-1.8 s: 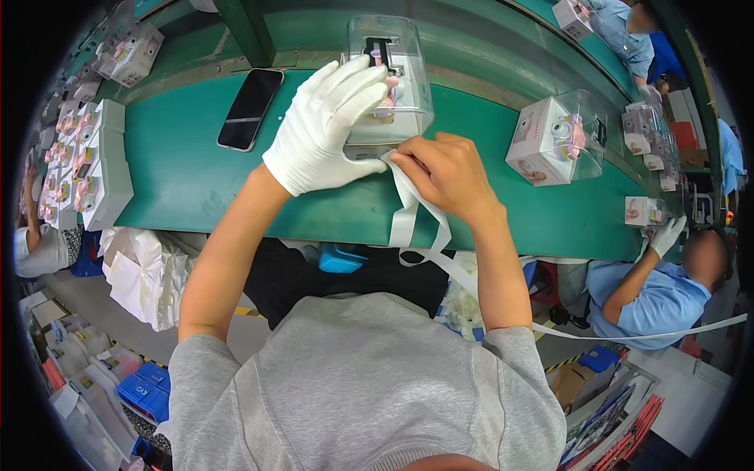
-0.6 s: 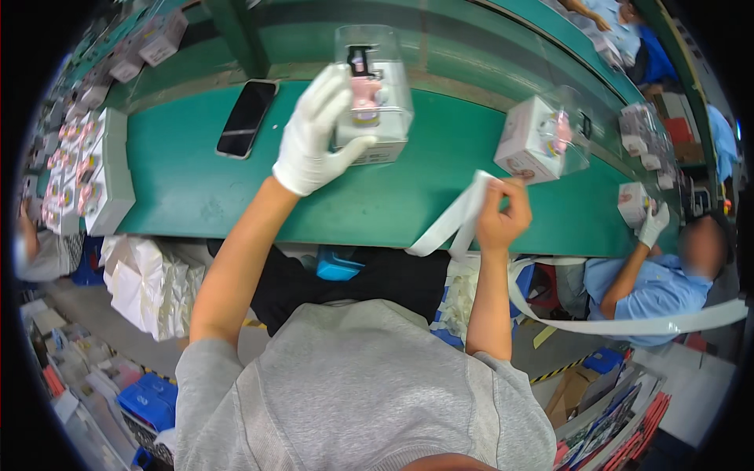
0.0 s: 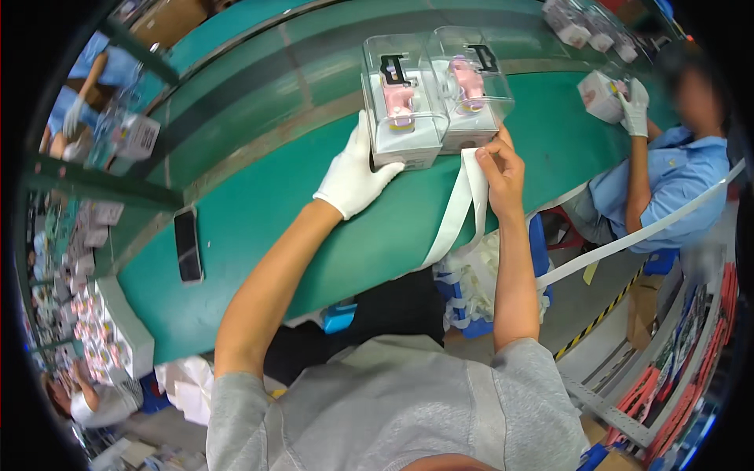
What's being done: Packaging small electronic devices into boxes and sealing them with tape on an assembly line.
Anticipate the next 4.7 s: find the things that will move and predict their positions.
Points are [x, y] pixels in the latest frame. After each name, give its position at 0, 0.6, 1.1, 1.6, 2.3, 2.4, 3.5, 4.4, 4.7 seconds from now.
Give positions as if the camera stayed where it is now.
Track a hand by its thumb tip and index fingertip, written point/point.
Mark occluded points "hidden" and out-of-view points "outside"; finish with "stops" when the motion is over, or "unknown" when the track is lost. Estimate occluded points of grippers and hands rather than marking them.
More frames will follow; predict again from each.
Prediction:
white strip of sticker backing tape: [469, 194] [514, 197] [366, 316] [278, 390] [301, 355] [307, 350] [329, 201] [324, 214] [338, 222]
clear-lidded box with pink toy camera: [403, 106] [482, 95] stops
clear-lidded box with pink toy camera: [469, 92] [593, 97] stops
clear-lidded box with pink toy camera: hidden hidden hidden hidden hidden hidden [166, 111] [206, 112] [234, 175]
left hand: [397, 168]/[363, 114] [431, 176]/[420, 132] [349, 309]/[344, 303] [292, 389]/[276, 388] [295, 348]/[289, 349] [299, 341]/[295, 341] [185, 142]/[176, 135] [195, 135]/[190, 133] [222, 211]/[215, 204]
right hand: [475, 153]/[474, 155] [531, 166]/[532, 168] [359, 312]/[363, 302] [265, 396]/[276, 390] [288, 346]/[292, 340] [294, 337]/[298, 333] [288, 155]/[292, 158] [284, 163]/[287, 162] [289, 177]/[289, 171]

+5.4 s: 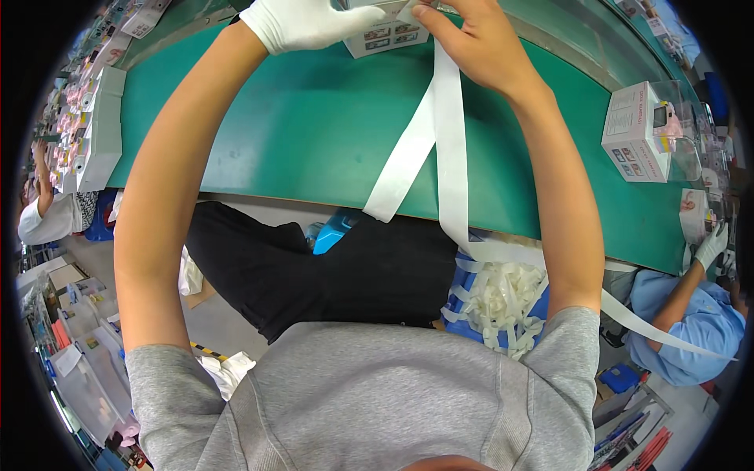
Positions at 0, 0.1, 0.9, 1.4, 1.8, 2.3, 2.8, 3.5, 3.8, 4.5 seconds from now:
white strip of sticker backing tape: [445, 118] [444, 118] [447, 114] [464, 112] [438, 137] [405, 204] [404, 185] [444, 99] stops
clear-lidded box with pink toy camera: [386, 24] [387, 25] [387, 22] [393, 4] outside [544, 30] [611, 77] stops
left hand: [385, 17]/outside [386, 18]/outside [403, 3]/outside outside [369, 17]/outside [514, 47]/outside [580, 85]/[558, 55] [428, 25]/[435, 20] [432, 27]/[436, 27] [445, 36]/[446, 30]
right hand: [423, 14]/[420, 5] [421, 13]/[419, 4] [436, 3]/[451, 7] [440, 30]/[438, 34] [419, 56]/[428, 58] [348, 157]/[360, 150] [365, 140]/[377, 136] [434, 22]/[433, 25] [442, 24]/[442, 21] [453, 13]/[467, 39]

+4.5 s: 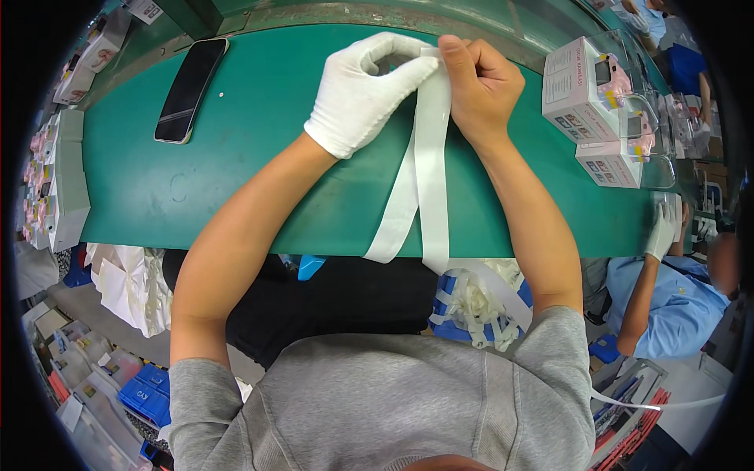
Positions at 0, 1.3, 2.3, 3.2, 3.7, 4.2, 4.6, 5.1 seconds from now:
white strip of sticker backing tape: [431, 135] [403, 126] [451, 169] [423, 168] [454, 157] [438, 233] [395, 231] [405, 183]
clear-lidded box with pink toy camera: hidden outside [347, 44] [353, 56] [365, 59] [375, 23] [548, 78] [560, 78]
left hand: [428, 67]/[427, 59] outside [316, 76]/[328, 47] [392, 66]/outside [375, 60]/outside [375, 76]/outside [543, 101]/[544, 37] outside
right hand: [439, 43]/[450, 69] [405, 53]/[407, 59] [414, 80]/[417, 72] [395, 81]/[411, 66] [435, 83]/[462, 84] [372, 202]/[407, 189] [333, 205]/[369, 194] [355, 155]/[380, 164]

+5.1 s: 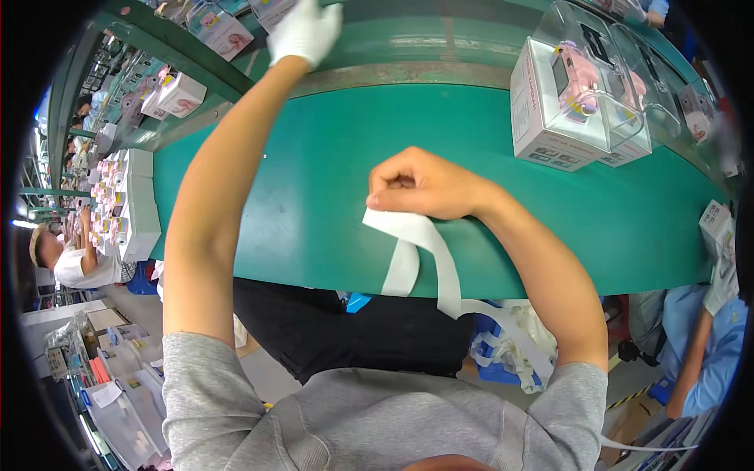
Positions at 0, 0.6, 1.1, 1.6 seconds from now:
white strip of sticker backing tape: [412, 231] [403, 219] [406, 215] [401, 243]
clear-lidded box with pink toy camera: [273, 12] [297, 9] [319, 101] [319, 101]
left hand: [336, 10]/outside [296, 8]/[291, 7] [326, 154]/[320, 134] [367, 196]/[366, 189]
right hand: [365, 209]/[390, 215] [367, 192]/[384, 201] [384, 154]/[396, 163] [370, 182]/[375, 183]

